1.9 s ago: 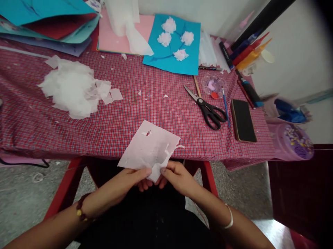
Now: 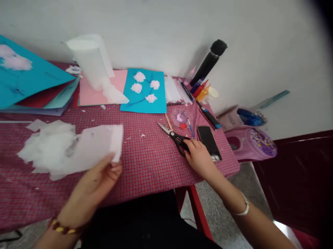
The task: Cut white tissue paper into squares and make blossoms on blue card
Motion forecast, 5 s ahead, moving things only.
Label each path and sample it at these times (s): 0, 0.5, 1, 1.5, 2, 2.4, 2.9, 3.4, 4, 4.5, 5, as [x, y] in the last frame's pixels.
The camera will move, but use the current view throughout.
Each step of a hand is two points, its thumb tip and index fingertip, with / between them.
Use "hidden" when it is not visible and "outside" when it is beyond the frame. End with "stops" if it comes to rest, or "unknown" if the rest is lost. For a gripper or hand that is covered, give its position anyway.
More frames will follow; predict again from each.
white tissue paper sheet: [99, 145] [128, 142] [133, 140] [135, 143] [139, 148] [140, 148] [142, 157] [146, 161] [145, 164] stops
black-handled scissors: [176, 138] [180, 158] [176, 165] [172, 172] [170, 173] [170, 173] [169, 171] [166, 172] [167, 173] [166, 171] [168, 170]
left hand: [115, 157]/[110, 154] [141, 147]/[138, 145] [147, 145]/[146, 142] [150, 151]/[146, 150] [152, 156]/[147, 153] [154, 157]/[149, 156] [155, 167]/[156, 170] [134, 157]/[148, 150] [149, 153]/[152, 152] [146, 154]/[150, 152] [148, 157]/[151, 153]
right hand: [187, 150]/[183, 141] [183, 173]/[176, 147] unknown

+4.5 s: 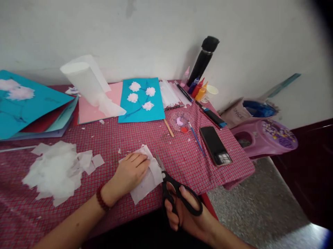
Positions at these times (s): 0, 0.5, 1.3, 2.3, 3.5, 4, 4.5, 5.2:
white tissue paper sheet: [146, 178] [147, 179] [147, 180] [146, 179] [146, 182] [143, 168] stops
black-handled scissors: [170, 183] [171, 182] [169, 176] [164, 169] [161, 169] [165, 171] [137, 180] [79, 197]
white tissue paper strip: hidden hidden hidden hidden hidden [149, 177] [81, 177] [29, 204]
left hand: [147, 166]/[151, 163] [149, 169]/[152, 164] [148, 169]/[149, 167] [148, 169]/[150, 168] [148, 169]/[149, 169] [153, 165]/[147, 170] [82, 180]/[90, 171] [33, 207]/[56, 190]
right hand: [182, 185]/[167, 189] [180, 185]/[168, 187] [178, 179]/[165, 181] [172, 171]/[162, 176] [167, 169]/[160, 171] [174, 171]/[165, 176] unknown

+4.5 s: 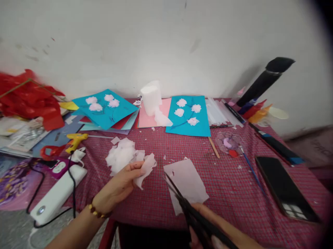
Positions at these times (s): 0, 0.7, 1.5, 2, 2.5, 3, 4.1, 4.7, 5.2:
black-handled scissors: [186, 190] [145, 185] [148, 175] [144, 176] [149, 173] [148, 177] [150, 176] [146, 179] [169, 171]
white tissue paper strip: [145, 169] [117, 177] [115, 164] [124, 157] [121, 163] [123, 159] [121, 157] [127, 161] hidden
left hand: [147, 172]/[150, 167] [120, 180]/[129, 173] [120, 161]/[120, 163] [129, 163]/[133, 153] [124, 164]/[122, 167] [127, 161]/[128, 156] [123, 158]/[121, 161] [128, 161]/[125, 166] [122, 158]/[123, 159]

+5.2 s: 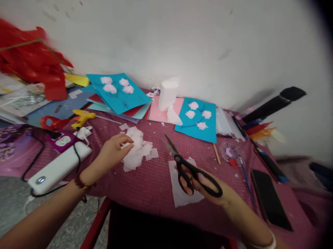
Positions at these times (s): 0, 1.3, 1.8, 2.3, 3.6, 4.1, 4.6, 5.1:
white tissue paper sheet: [185, 185] [204, 187] [207, 192] [189, 195] [193, 192] [202, 191] [195, 185] [189, 187]
black-handled scissors: [184, 165] [224, 190] stops
left hand: [133, 145]/[133, 146] [193, 210]/[196, 215] [177, 185]/[185, 183] [162, 197]/[167, 197] [176, 202]/[180, 197] [185, 189]/[189, 186] [177, 201]/[175, 206] [174, 183]/[176, 185]
right hand: [198, 176]/[181, 175] [208, 219]/[199, 201] [215, 218]/[212, 214] [198, 219]/[193, 217] [191, 221]/[194, 208] [200, 206]/[198, 208] [198, 189]/[199, 195] [198, 208]/[188, 191]

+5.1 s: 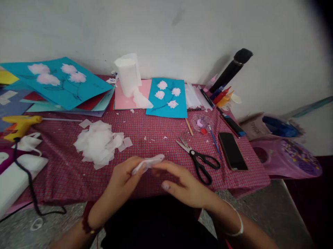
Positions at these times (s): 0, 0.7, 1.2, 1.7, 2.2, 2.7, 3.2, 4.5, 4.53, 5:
white tissue paper sheet: [148, 164] [96, 135] [91, 137] [100, 160] [97, 171] [106, 174] [106, 177] [121, 171] [121, 171] [116, 177]
black-handled scissors: [197, 158] [201, 163] [170, 183] [155, 182] [150, 190] [149, 191] hidden [156, 184] [157, 184] [151, 184]
left hand: [145, 165]/[148, 167] [109, 139]/[111, 141] [83, 150]/[90, 129] [81, 146]/[90, 151] [72, 160]/[82, 164] [93, 166]/[101, 169] [85, 172]/[98, 174] [108, 163]/[115, 165] [108, 164]/[116, 165] [109, 174]/[118, 179]
right hand: [167, 180]/[157, 168] [207, 170]/[205, 160] [189, 196]/[162, 185] [176, 195]/[149, 181] [174, 204]/[146, 192] [173, 205]/[145, 200] unknown

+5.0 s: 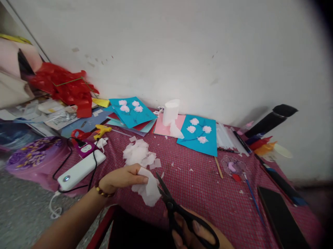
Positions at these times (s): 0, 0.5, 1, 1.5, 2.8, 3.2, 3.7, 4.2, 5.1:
white tissue paper sheet: [148, 188] [148, 194] [151, 205] [156, 185] [147, 185] stops
black-handled scissors: [175, 210] [175, 210] [173, 208] [193, 199] [167, 188] [155, 174] [157, 167] stops
white tissue paper strip: hidden hidden hidden [164, 177] [146, 157] [135, 156] [138, 152] [138, 150] [137, 148]
left hand: [149, 182]/[151, 190] [149, 185]/[153, 193] [155, 192]/[156, 203] [157, 172]/[156, 177] [144, 162]/[140, 161] [134, 160]/[136, 159] [138, 154]/[136, 155] [142, 151]/[140, 153] [139, 149]/[136, 152]
right hand: [193, 223]/[173, 223] [196, 225]/[174, 221] [191, 216]/[170, 220] [199, 210]/[187, 197] [177, 201]/[162, 196] [162, 183]/[150, 180] [160, 172]/[153, 173] [157, 172]/[151, 175] [159, 173]/[153, 177]

